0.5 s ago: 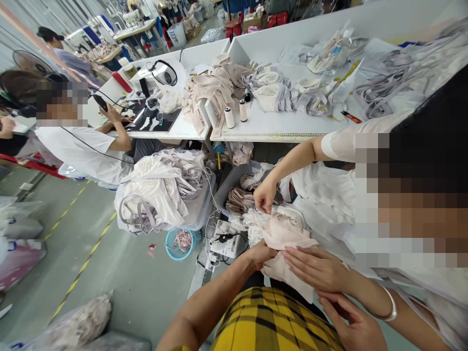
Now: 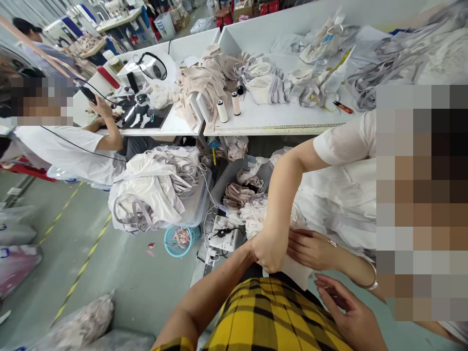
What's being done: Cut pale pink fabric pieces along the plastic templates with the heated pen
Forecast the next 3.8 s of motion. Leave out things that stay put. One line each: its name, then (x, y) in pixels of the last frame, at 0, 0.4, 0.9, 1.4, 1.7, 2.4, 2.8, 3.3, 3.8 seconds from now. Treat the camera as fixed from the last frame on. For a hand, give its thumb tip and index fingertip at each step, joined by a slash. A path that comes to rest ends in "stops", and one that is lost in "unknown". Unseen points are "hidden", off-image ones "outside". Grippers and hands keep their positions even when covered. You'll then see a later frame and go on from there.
right hand: (319, 288)/(316, 280) (305, 276)/(298, 273) (320, 268)/(313, 268) (303, 259)/(306, 237) (303, 260)/(305, 237) (308, 267)/(310, 263) (311, 262)/(315, 261) (324, 265)/(319, 268) (304, 253)/(304, 254)

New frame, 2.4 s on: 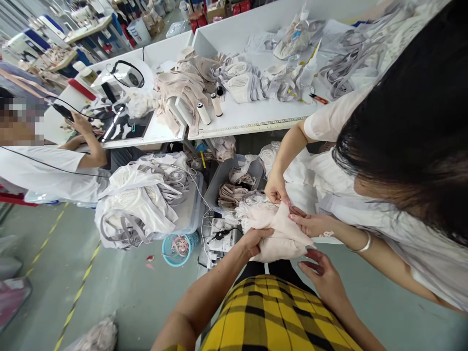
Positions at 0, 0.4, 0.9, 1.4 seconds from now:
right hand: (299, 260)/(302, 255) (301, 255)/(306, 253) (312, 256)/(309, 259) (293, 247)/(293, 248)

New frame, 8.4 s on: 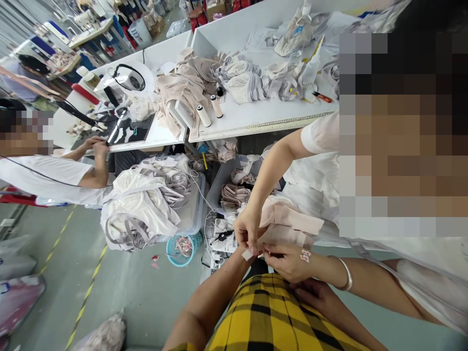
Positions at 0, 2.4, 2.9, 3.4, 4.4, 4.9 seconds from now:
bundle of pale pink fabric pieces: (282, 224) hidden hidden hidden (256, 233) (262, 234)

